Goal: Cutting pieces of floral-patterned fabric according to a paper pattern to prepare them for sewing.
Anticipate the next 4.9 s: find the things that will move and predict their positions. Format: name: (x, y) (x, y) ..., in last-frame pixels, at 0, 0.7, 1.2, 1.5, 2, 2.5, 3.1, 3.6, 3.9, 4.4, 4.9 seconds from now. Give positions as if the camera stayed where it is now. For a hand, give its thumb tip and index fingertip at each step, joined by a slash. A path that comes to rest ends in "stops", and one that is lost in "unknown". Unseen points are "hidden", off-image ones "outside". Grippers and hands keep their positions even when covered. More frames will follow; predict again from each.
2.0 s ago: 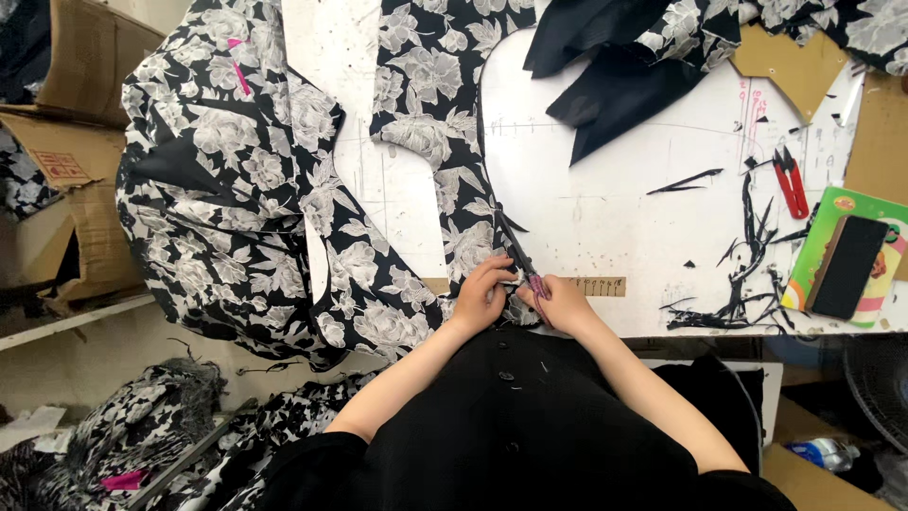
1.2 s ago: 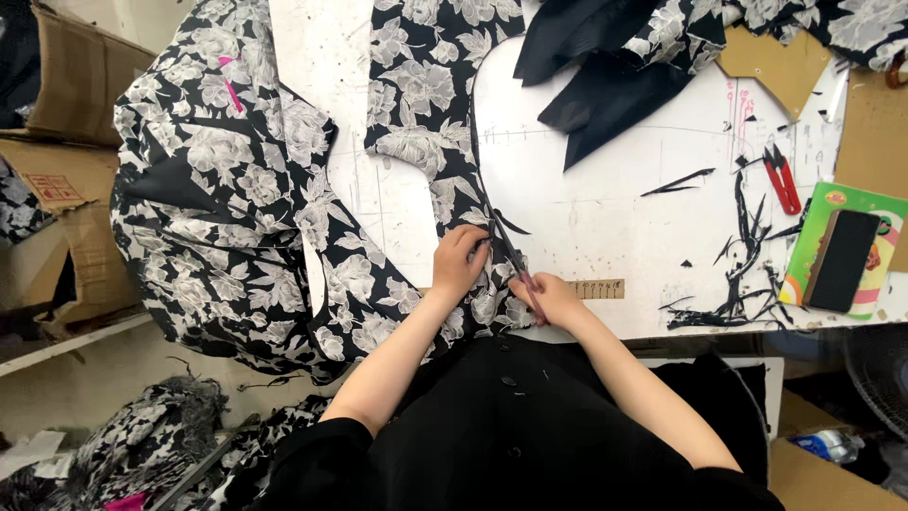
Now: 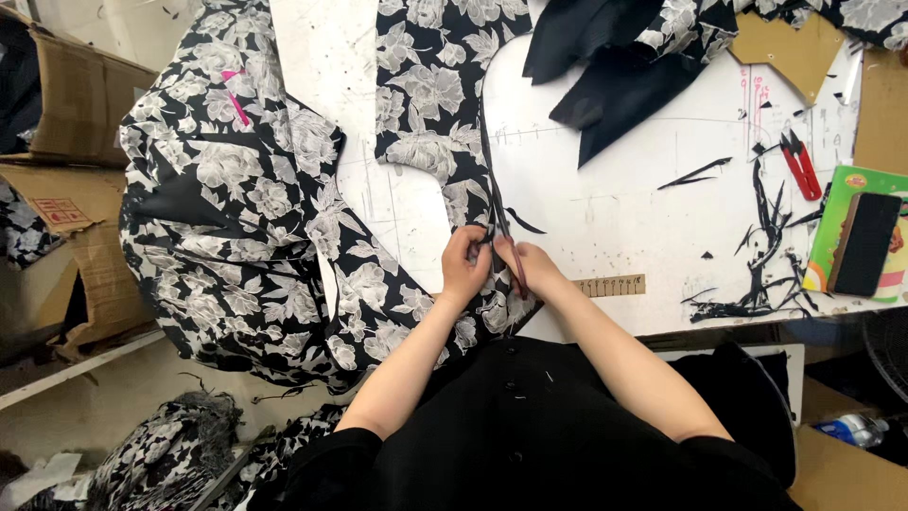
large scissors with maroon handles: (504, 227) (492, 212) (488, 205) (488, 203) (477, 176) (564, 189) (603, 204) stops
black and white floral garment piece: (463, 203) (459, 203) (463, 198) (463, 194) (457, 193) (466, 219) (442, 230) (132, 233) (148, 194) (207, 230) hidden
black and white floral garment piece: (630, 91) (630, 91) (630, 91) (630, 91) (630, 91) (630, 91) (630, 91) (630, 91) (630, 91) outside (527, 148)
left hand: (487, 243)/(484, 240) (484, 248)/(481, 245) (464, 248)/(460, 245) (464, 248)/(461, 244) (446, 247)/(447, 242) (458, 268)/(466, 252) (329, 266)/(324, 265) (28, 284)/(26, 285) (173, 307)/(172, 328) (339, 230)/(333, 213) (492, 265)/(478, 235)
right hand: (489, 240)/(506, 271) (474, 225)/(494, 262) (471, 204)/(479, 243) (483, 201)/(484, 239) (464, 168)/(465, 207) (550, 222)/(581, 216) (448, 192)/(468, 189) (45, 212)/outside (290, 196)/(273, 158) (554, 69)/(529, 45) (484, 228)/(457, 217)

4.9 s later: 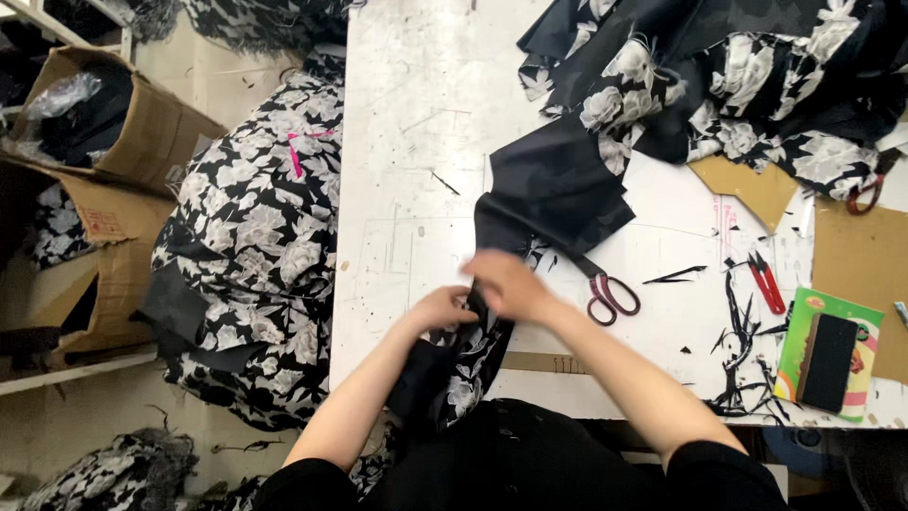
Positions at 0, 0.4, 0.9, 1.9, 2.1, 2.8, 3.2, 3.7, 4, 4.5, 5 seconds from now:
black and white floral garment piece: (528, 227) (456, 282) (415, 211) (420, 207) (474, 247) (483, 199) (524, 182) (512, 216) (480, 236) (478, 235) (491, 229)
left hand: (484, 325)/(476, 297) (379, 272)/(384, 259) (336, 238)/(338, 241) (277, 314)/(266, 281) (148, 304)/(146, 252) (208, 76)/(206, 61) (367, 209)/(348, 179) (509, 265)/(508, 238) (448, 276)/(436, 254) (457, 286)/(441, 280) (475, 287)/(464, 262)
right hand: (483, 286)/(461, 273) (536, 209)/(537, 192) (466, 334)/(458, 310) (595, 188)/(596, 168) (756, 183)/(755, 172) (814, 162)/(823, 131) (529, 316)/(530, 267) (512, 350)/(524, 310) (549, 319)/(569, 301) (558, 328)/(572, 314) (604, 310)/(609, 277)

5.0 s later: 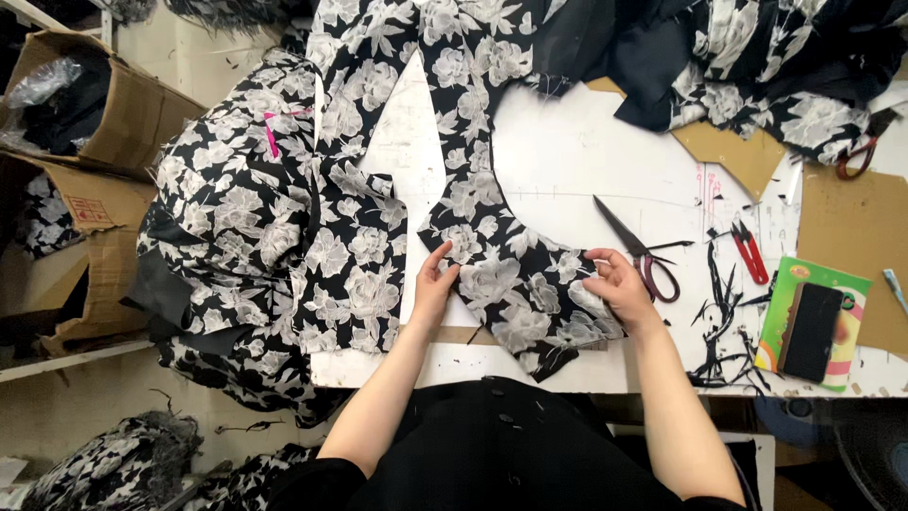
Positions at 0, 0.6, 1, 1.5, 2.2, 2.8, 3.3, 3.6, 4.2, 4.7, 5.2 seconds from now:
large scissors with maroon handles: (638, 251) (638, 251) (638, 251) (638, 251) (638, 251) (638, 251) (638, 251) (638, 251) (590, 260) (534, 265) (524, 269)
black and white floral garment piece: (471, 206) (466, 208) (463, 202) (463, 202) (471, 195) (468, 197) (479, 210) (477, 196) stops
left hand: (456, 265)/(445, 240) (438, 271)/(437, 253) (444, 270)/(426, 245) (468, 271)/(456, 234) (479, 247)/(463, 202) (479, 266)/(465, 223) (489, 321)/(478, 252) (497, 253)/(483, 217) (508, 264)/(482, 209) (509, 278)/(482, 210) (507, 278)/(481, 209)
right hand: (584, 284)/(591, 251) (565, 301)/(559, 280) (527, 287)/(545, 266) (558, 276)/(570, 272) (551, 284)/(558, 280) (554, 284)/(561, 286) (575, 315)/(594, 303) (603, 288)/(612, 291) (613, 335)/(617, 330) (549, 338)/(563, 329) (528, 328)/(545, 337)

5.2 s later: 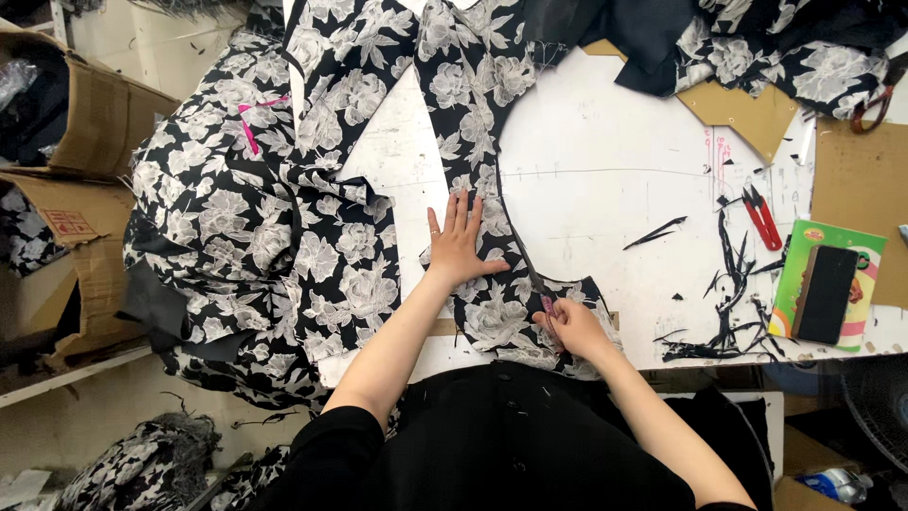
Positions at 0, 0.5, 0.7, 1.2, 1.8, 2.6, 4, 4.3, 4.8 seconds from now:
large scissors with maroon handles: (538, 282) (530, 273) (529, 274) (517, 260) (510, 249) (504, 230) (661, 236) (656, 247) (656, 247)
black and white floral garment piece: (472, 177) (473, 177) (473, 175) (474, 174) (476, 172) (476, 172) (480, 249) (419, 234) (451, 267)
left hand: (512, 269)/(479, 198) (511, 270)/(479, 198) (512, 271)/(479, 199) (511, 271)/(479, 198) (504, 267)/(481, 197) (500, 275)/(480, 198) (375, 317)/(338, 268) (319, 223)/(326, 208) (472, 240)/(471, 195)
right hand: (536, 317)/(554, 323) (515, 298)/(543, 312) (514, 300)/(541, 318) (494, 272)/(522, 298) (487, 258)/(510, 286) (484, 233)/(496, 263) (613, 266)/(634, 250) (480, 255)/(476, 235) (472, 307)/(476, 269)

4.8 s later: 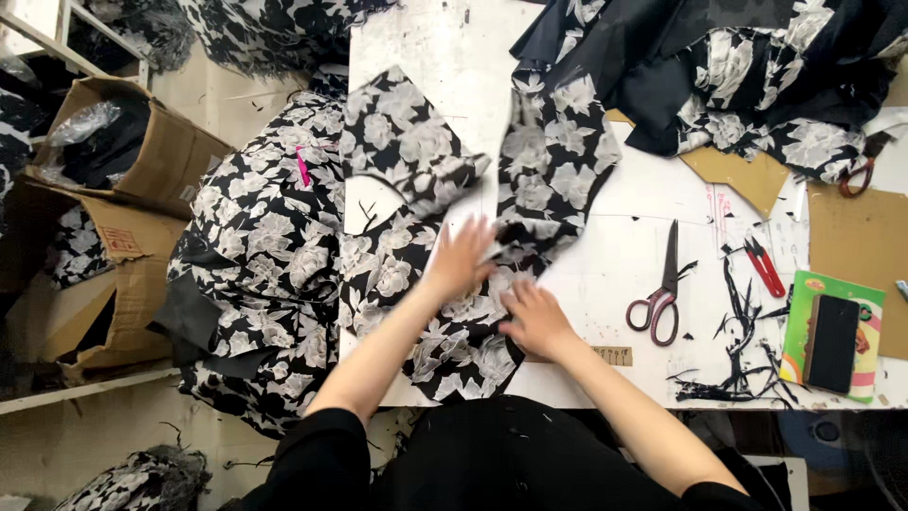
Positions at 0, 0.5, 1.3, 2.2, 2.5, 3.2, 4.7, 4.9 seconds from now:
black and white floral garment piece: (475, 291) (512, 257) (538, 305) (525, 250) (504, 260) (495, 226) stops
left hand: (497, 267)/(498, 226) (514, 361)/(509, 346) (517, 301)/(514, 297) (506, 293)/(523, 266) (505, 321)/(501, 299) (508, 274)/(488, 228) (529, 279)/(502, 238) (532, 282)/(502, 238)
right hand: (493, 329)/(499, 295) (475, 317)/(464, 311) (646, 197)/(650, 184) (529, 324)/(549, 311) (543, 348)/(545, 328) (515, 144)/(520, 151) (555, 308)/(562, 305) (559, 310)/(573, 304)

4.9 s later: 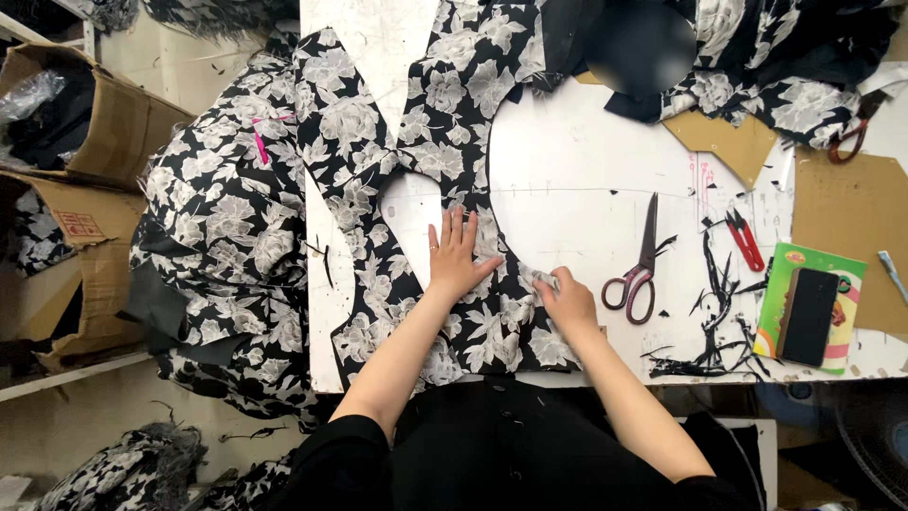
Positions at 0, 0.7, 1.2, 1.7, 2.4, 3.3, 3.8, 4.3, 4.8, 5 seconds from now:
large scissors with maroon handles: (644, 263) (592, 289) (523, 278) (514, 280) (499, 250) (490, 232) (487, 219) (481, 200) (583, 211) (595, 206)
left hand: (505, 260)/(474, 213) (509, 268)/(509, 263) (499, 265)/(501, 260) (497, 264)/(498, 260) (482, 266)/(483, 262) (470, 265)/(466, 263) (444, 262)/(441, 256) (429, 259)/(432, 254) (360, 235)/(337, 230) (394, 231)/(369, 224)
right hand: (534, 287)/(549, 280) (601, 325)/(601, 319) (523, 311)/(532, 317) (505, 306)/(519, 322) (487, 250)/(493, 274) (476, 226)/(482, 254) (477, 216)/(478, 248) (468, 197)/(468, 227) (575, 244)/(593, 233) (509, 208)/(524, 203)

